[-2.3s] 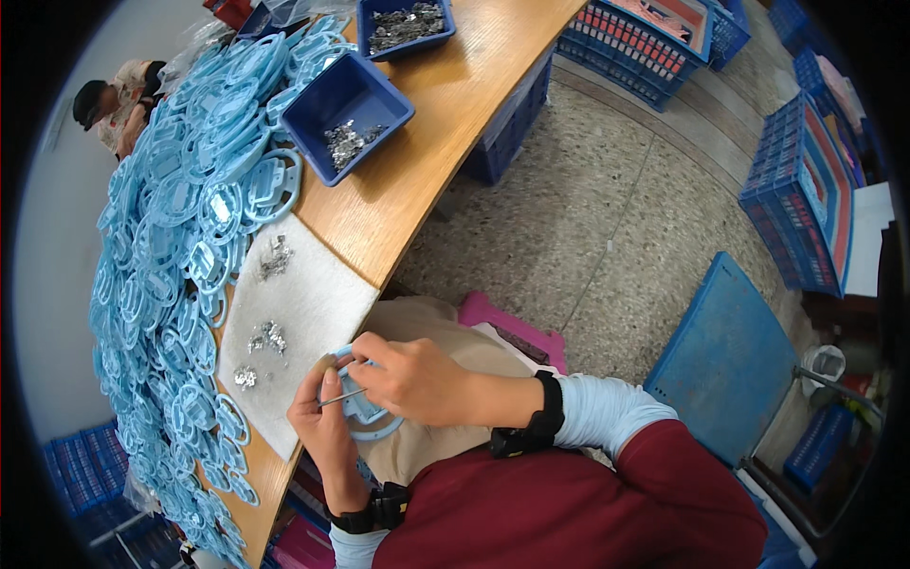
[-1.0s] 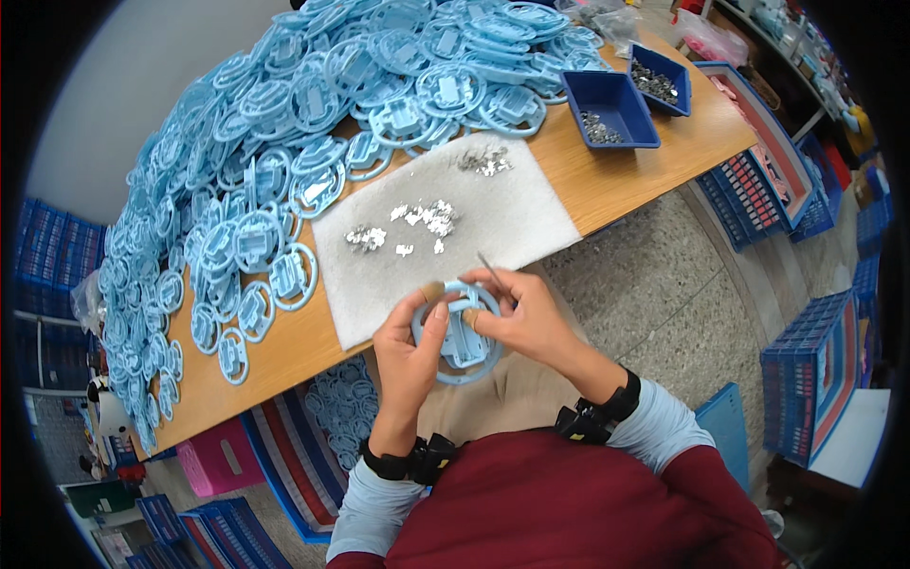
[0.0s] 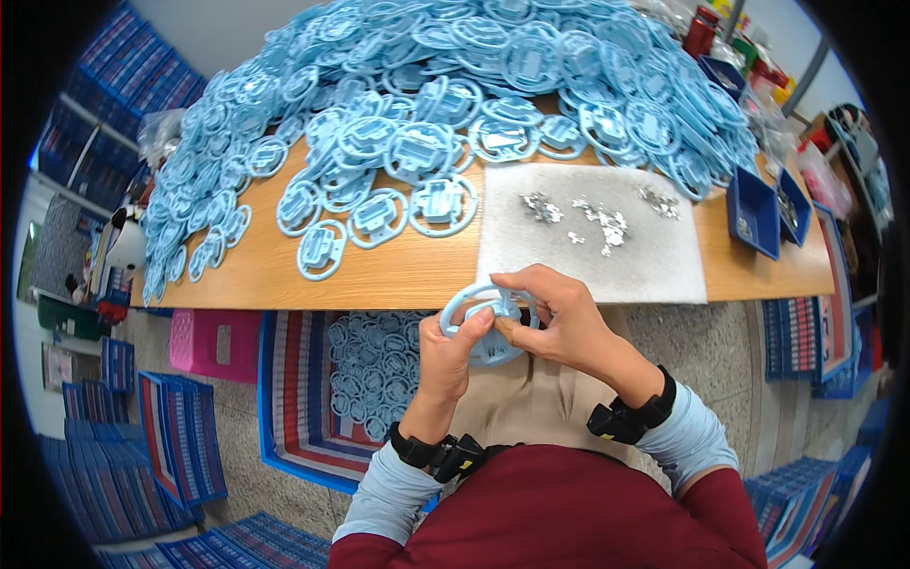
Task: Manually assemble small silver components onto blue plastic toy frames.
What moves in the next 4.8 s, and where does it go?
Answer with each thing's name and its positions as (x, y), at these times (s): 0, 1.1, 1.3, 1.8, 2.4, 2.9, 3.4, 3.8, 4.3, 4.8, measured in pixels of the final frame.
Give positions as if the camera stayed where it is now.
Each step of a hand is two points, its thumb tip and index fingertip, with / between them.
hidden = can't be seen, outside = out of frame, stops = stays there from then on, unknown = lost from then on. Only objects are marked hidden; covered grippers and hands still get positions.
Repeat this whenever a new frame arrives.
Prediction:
light blue plastic ring frame: (321, 249) (336, 256) (333, 257) (337, 258) (532, 277) (527, 275) (525, 276) (531, 275) stops
thin metal tool: hidden (597, 243) (586, 244) (592, 251) (585, 243) (532, 262) (515, 273) (549, 233) (564, 234) hidden
left hand: (484, 316)/(489, 300) (344, 264)/(313, 233) (342, 270)/(318, 239) (343, 266)/(312, 242) (540, 311)/(516, 247) (532, 282)/(509, 238) (516, 252)/(508, 237) (522, 262)/(507, 232) (529, 256)/(514, 228) (523, 263)/(522, 246)
right hand: (509, 323)/(499, 281) (597, 253)/(594, 240) (584, 245)/(582, 234) (591, 254)/(588, 238) (578, 251)/(576, 232) (541, 262)/(530, 249) (537, 270)/(531, 253) (542, 260)/(537, 247) (543, 256)/(540, 241) (556, 272)/(554, 233)

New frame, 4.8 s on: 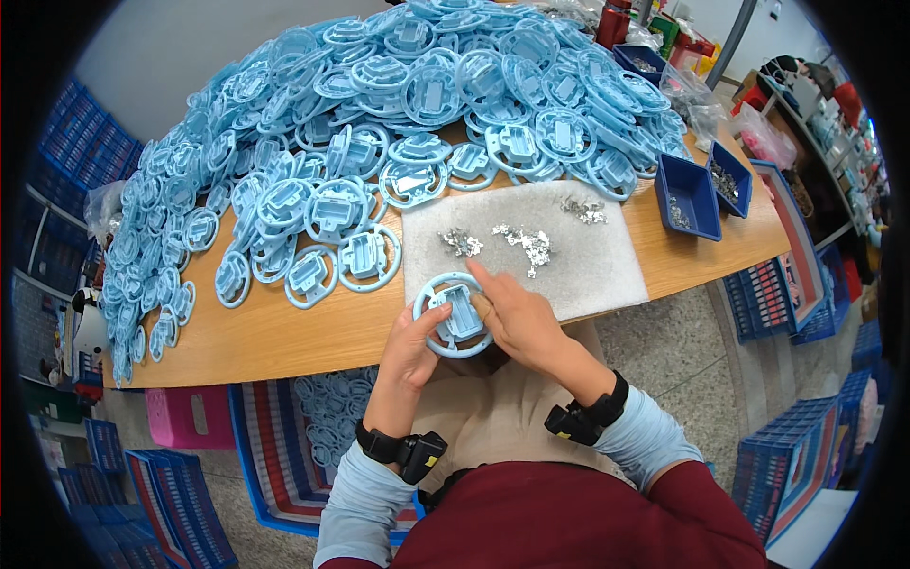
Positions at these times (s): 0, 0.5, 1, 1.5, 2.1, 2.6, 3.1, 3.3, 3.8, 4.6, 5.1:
light blue plastic ring frame: (456, 314) (455, 314) (453, 315) (452, 319) (434, 309) (439, 312) stops
thin metal tool: hidden hidden hidden (503, 295) (507, 228) (482, 221) (528, 255) (499, 231) (490, 234) (461, 260) (441, 292)
left hand: (447, 305)/(446, 288) (449, 306)/(450, 292) (448, 306)/(450, 294) (444, 311)/(444, 295) (420, 300)/(423, 290) (417, 298)/(422, 292) (421, 304)/(421, 293) (423, 308)/(421, 296) (426, 306)/(426, 295) stops
right hand: (482, 308)/(474, 269) (489, 332)/(461, 301) (483, 335)/(461, 298) (497, 320)/(491, 279) (512, 234)/(508, 228) (500, 234)/(506, 231) (525, 265)/(521, 258) (506, 246)/(509, 242) (488, 254)/(490, 248) (446, 287)/(452, 282) (446, 296)/(449, 288)

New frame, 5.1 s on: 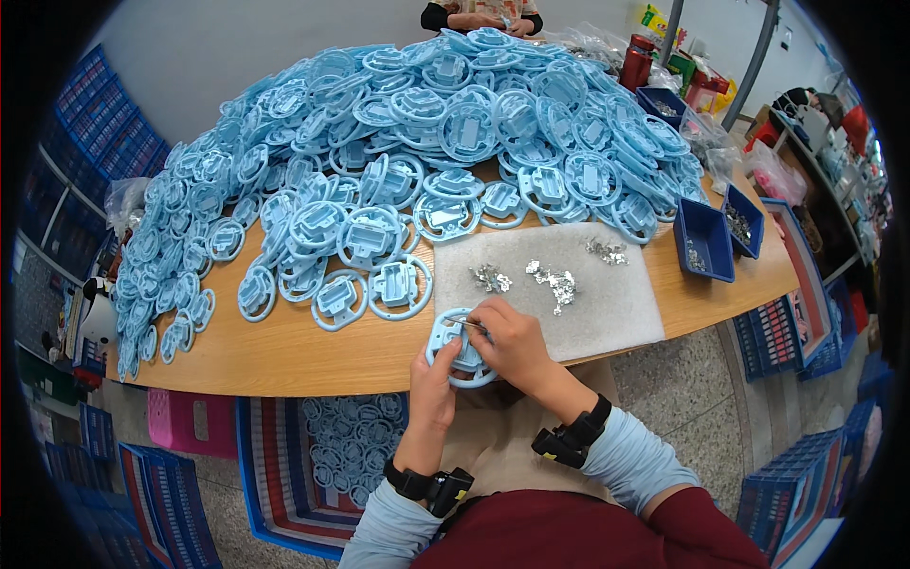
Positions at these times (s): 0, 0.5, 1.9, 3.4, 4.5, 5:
light blue plastic ring frame: (464, 347) (465, 348) (465, 345) (505, 369) (487, 373) (495, 375)
thin metal tool: (468, 324) (484, 332) hidden (627, 258) (621, 247) (628, 249)
left hand: (455, 339)/(456, 331) (454, 342)/(454, 332) (455, 343)/(454, 332) (491, 346)/(494, 343) (474, 343)/(477, 337) (481, 344)/(485, 339)
right hand: (473, 329)/(476, 321) (484, 341)/(475, 316) (482, 363)/(470, 332) (624, 259)/(624, 253) (625, 251)/(620, 241) (629, 252)/(624, 244)

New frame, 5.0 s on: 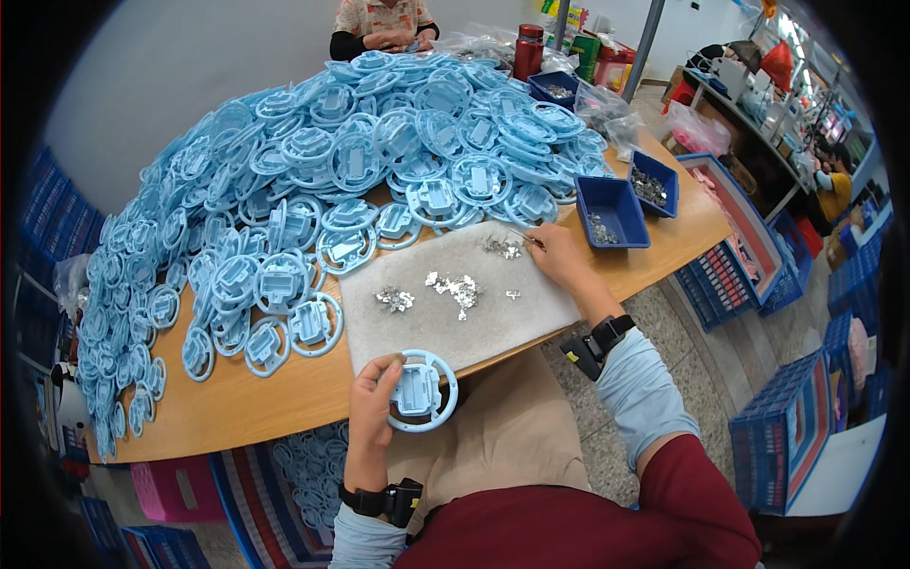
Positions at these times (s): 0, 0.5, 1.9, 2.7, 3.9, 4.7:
light blue plastic ring frame: (418, 390) (437, 385) (402, 395) (457, 358) (405, 383) (386, 372)
thin metal tool: (533, 239) (420, 347) (408, 332) hidden hidden hidden
left hand: (397, 364)/(402, 358) (419, 355)/(426, 349) (373, 375)/(377, 359) (403, 400)/(414, 389) (370, 372)/(393, 360) (358, 365)/(369, 354)
right hand: (533, 242)/(528, 235) (435, 346)/(428, 337) (406, 378)/(398, 349) (444, 338)/(398, 362) (413, 359)/(398, 330) (413, 383)/(386, 358)

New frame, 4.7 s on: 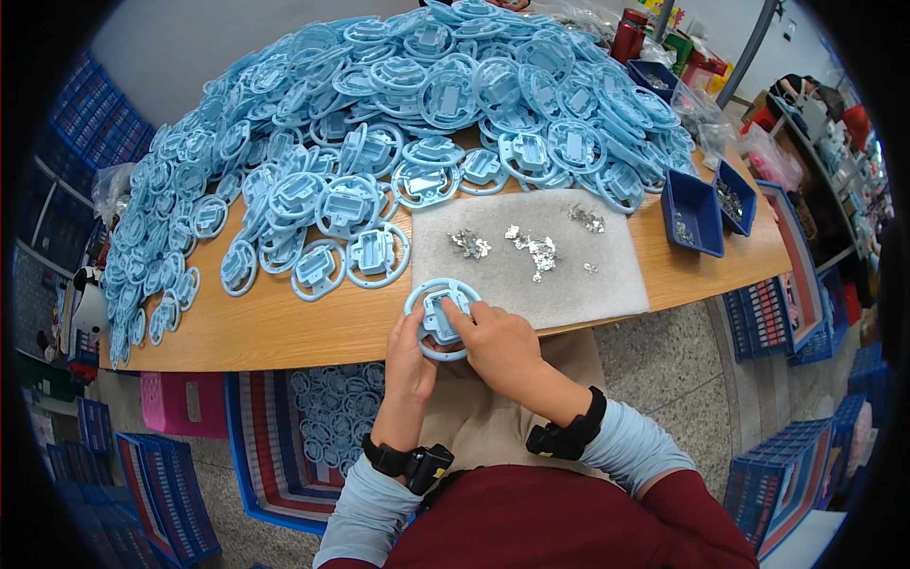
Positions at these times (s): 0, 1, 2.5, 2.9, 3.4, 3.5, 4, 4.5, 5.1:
light blue plastic ring frame: (318, 269) (318, 269) (318, 269) (324, 290) (308, 301) (307, 295) (330, 307) (323, 299) (422, 299)
light blue plastic ring frame: (280, 246) (280, 246) (280, 246) (283, 267) (269, 282) stops
thin metal tool: hidden hidden (505, 318) (559, 293) (494, 251) (489, 244) (510, 262) (517, 257) (499, 270)
left hand: (415, 306)/(429, 296) (420, 309)/(431, 297) (283, 346)/(274, 330) (326, 287)/(307, 266) (312, 310)/(296, 282) (310, 306)/(292, 281) (350, 313)/(333, 279) (352, 301)/(340, 277) (480, 283)/(476, 263)
right hand: (470, 336)/(449, 304) (465, 340)/(451, 306) (501, 322)/(492, 308) (555, 302)/(549, 290) (499, 260)/(494, 253) (490, 252)/(487, 247) (512, 270)/(514, 264) (514, 267)/(514, 260) (495, 276)/(491, 267)

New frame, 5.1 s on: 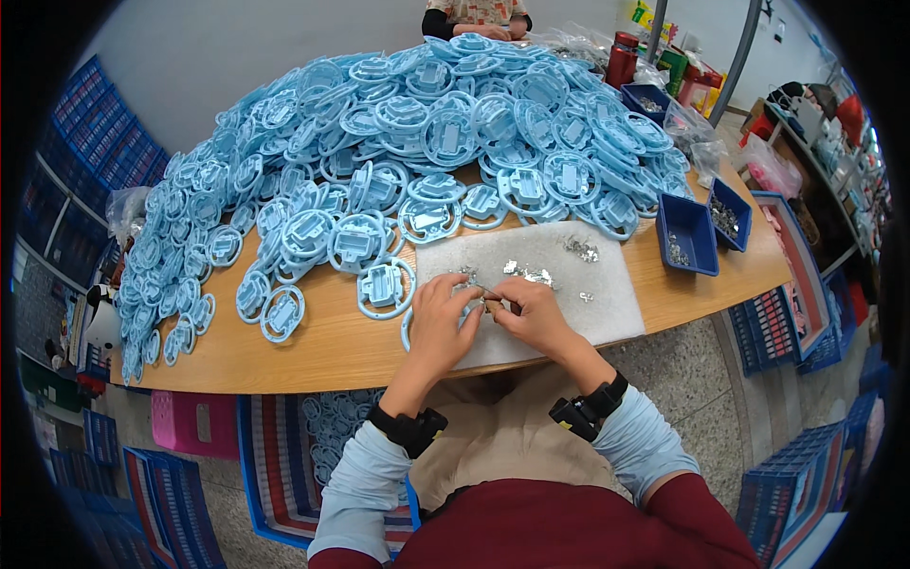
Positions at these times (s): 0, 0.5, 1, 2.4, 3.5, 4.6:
light blue plastic ring frame: (425, 329) (432, 331) (437, 329) (467, 343) stops
thin metal tool: (498, 300) (501, 291) (485, 288) (498, 315) (476, 317) hidden
left hand: (481, 313)/(476, 294) (475, 302)/(473, 290) (440, 353)/(440, 305) (475, 367)/(447, 304) (474, 367)/(460, 323) (477, 364)/(457, 316)
right hand: (495, 306)/(491, 297) (497, 299)/(493, 285) (496, 298)/(488, 288) (495, 322)/(495, 313) (474, 330)/(477, 326) (489, 361)/(476, 330)

